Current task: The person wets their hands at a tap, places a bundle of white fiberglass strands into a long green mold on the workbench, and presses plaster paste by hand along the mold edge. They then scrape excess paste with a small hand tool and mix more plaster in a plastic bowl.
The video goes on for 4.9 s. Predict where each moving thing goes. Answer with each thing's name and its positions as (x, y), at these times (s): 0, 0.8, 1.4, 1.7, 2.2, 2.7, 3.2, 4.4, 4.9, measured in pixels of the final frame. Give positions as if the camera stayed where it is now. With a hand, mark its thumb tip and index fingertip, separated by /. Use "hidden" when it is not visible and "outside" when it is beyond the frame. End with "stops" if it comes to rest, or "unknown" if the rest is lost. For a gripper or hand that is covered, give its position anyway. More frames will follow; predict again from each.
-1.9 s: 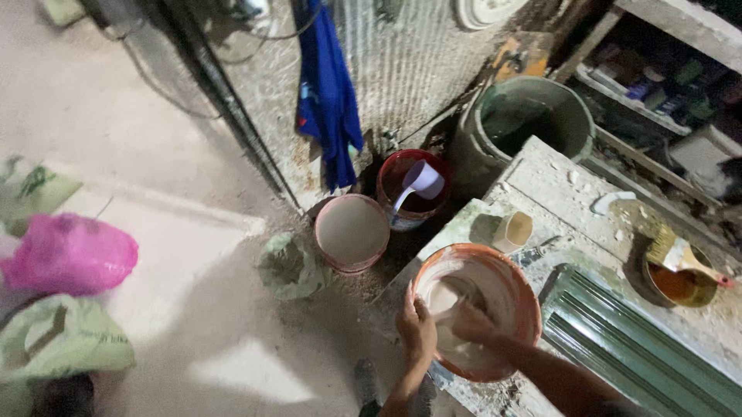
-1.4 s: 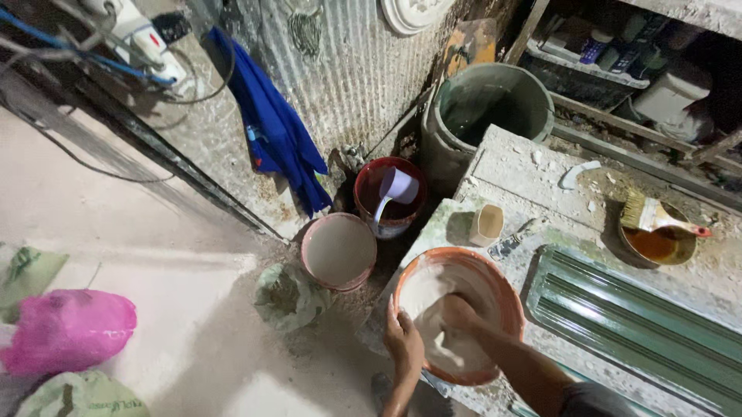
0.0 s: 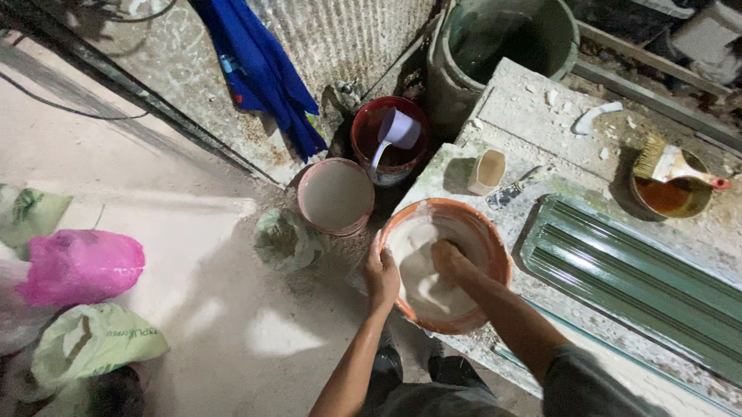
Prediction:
orange plastic mixing bowl: (444, 265) (452, 257) (461, 262) (457, 263) (464, 265) (455, 251) (472, 277) (502, 289) (635, 355)
left hand: (385, 247)/(379, 229) (390, 230)/(395, 223) (399, 228)/(407, 223) (387, 227)/(407, 223) (408, 235)/(406, 227) (410, 240)/(395, 241) (437, 278)/(427, 284) (489, 314)/(486, 323) (625, 386)/(626, 398)
right hand: (418, 259)/(424, 256) (408, 299)/(411, 294) (443, 255)/(436, 257) (418, 304)/(419, 297) (450, 289)/(443, 289) (484, 260)/(490, 268) (502, 268)/(505, 267) (529, 272)/(527, 276) (658, 336)/(654, 326)

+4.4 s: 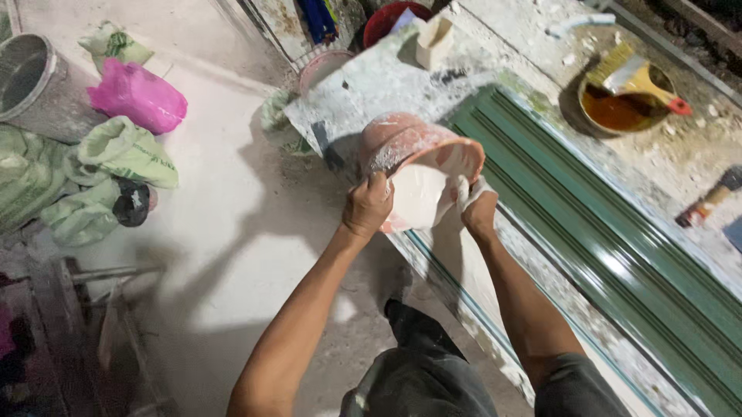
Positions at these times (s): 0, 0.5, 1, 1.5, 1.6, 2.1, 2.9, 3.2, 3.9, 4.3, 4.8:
orange plastic mixing bowl: (419, 171) (518, 267) outside outside outside outside outside outside hidden outside outside
left hand: (391, 181)/(382, 184) (487, 282)/(481, 289) outside outside outside outside outside outside outside outside outside
right hand: (457, 172)/(458, 181) (558, 267)/(562, 261) outside outside outside outside outside outside outside outside outside

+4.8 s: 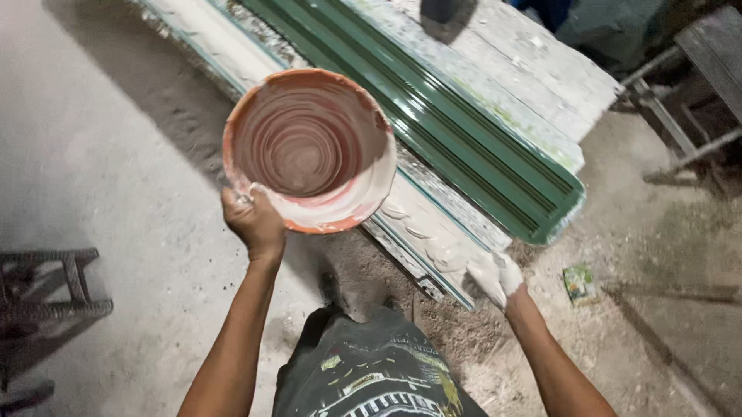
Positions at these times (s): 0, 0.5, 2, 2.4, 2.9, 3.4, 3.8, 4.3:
orange plastic mixing bowl: (308, 151) (251, 142) outside outside outside outside outside outside
left hand: (254, 189)/(249, 197) (201, 169)/(194, 179) outside outside outside outside outside outside
right hand: (491, 244)/(467, 244) (369, 145)/(372, 150) outside outside outside outside outside outside

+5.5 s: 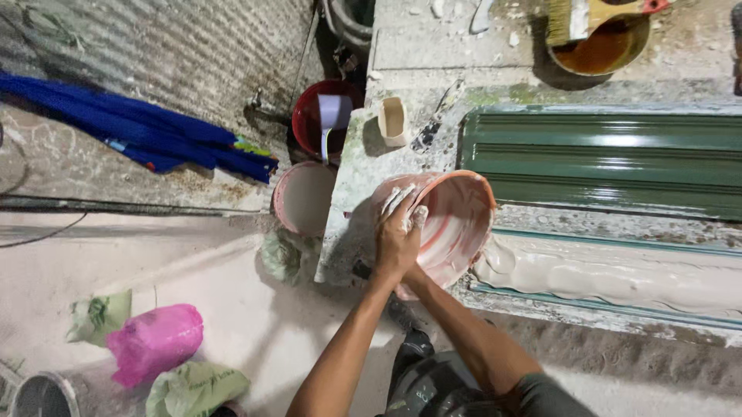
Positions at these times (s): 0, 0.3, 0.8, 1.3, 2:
orange plastic mixing bowl: (436, 229) (421, 212) (400, 219) (412, 223) (424, 233)
left hand: (422, 210)/(414, 190) (383, 196)/(378, 179) (346, 211)/(347, 201) (361, 206)/(361, 189) (392, 219)/(394, 201)
right hand: (406, 222)/(388, 211) (439, 225)/(434, 234) (517, 218)/(518, 220) (425, 208)/(420, 211) (428, 224)/(424, 209)

